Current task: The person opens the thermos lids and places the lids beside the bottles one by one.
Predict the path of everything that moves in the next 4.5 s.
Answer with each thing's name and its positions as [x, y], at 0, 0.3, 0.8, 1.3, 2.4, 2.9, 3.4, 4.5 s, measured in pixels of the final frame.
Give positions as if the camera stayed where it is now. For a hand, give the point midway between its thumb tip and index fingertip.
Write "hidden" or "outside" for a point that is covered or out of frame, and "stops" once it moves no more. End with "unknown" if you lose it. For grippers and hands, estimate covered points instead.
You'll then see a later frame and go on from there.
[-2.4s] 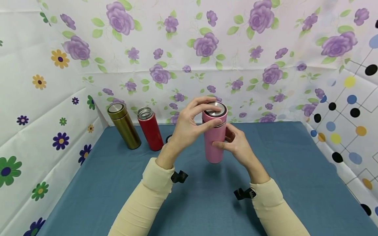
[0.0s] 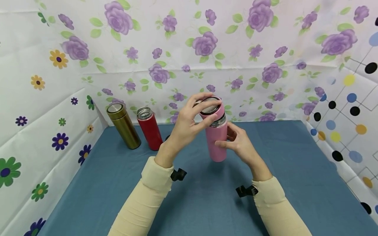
pink thermos bottle: [217, 138] [219, 135] [222, 133] [224, 132] [238, 126] [250, 124] [264, 120] [278, 122]
pink thermos lid: [211, 108] [210, 107] [208, 106] [207, 111] [213, 119] [216, 118] [231, 123] [247, 134]
left hand: [214, 111] [214, 111] [208, 109] [207, 114] [214, 120] [216, 119] [228, 124] [244, 134]
right hand: [212, 132] [215, 131] [218, 129] [219, 127] [233, 120] [246, 119] [260, 115] [274, 116]

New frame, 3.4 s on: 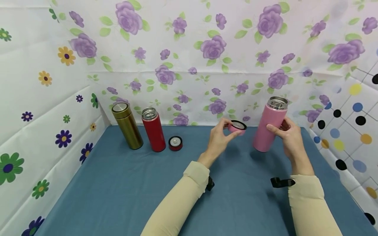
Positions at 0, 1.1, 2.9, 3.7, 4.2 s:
pink thermos bottle: [269, 125] [282, 128] hidden [282, 128] [282, 128]
pink thermos lid: [237, 127] [251, 139] [256, 142] stops
left hand: [233, 128] [248, 138] [252, 143] [241, 128] [237, 123]
right hand: [266, 120] [279, 121] unknown

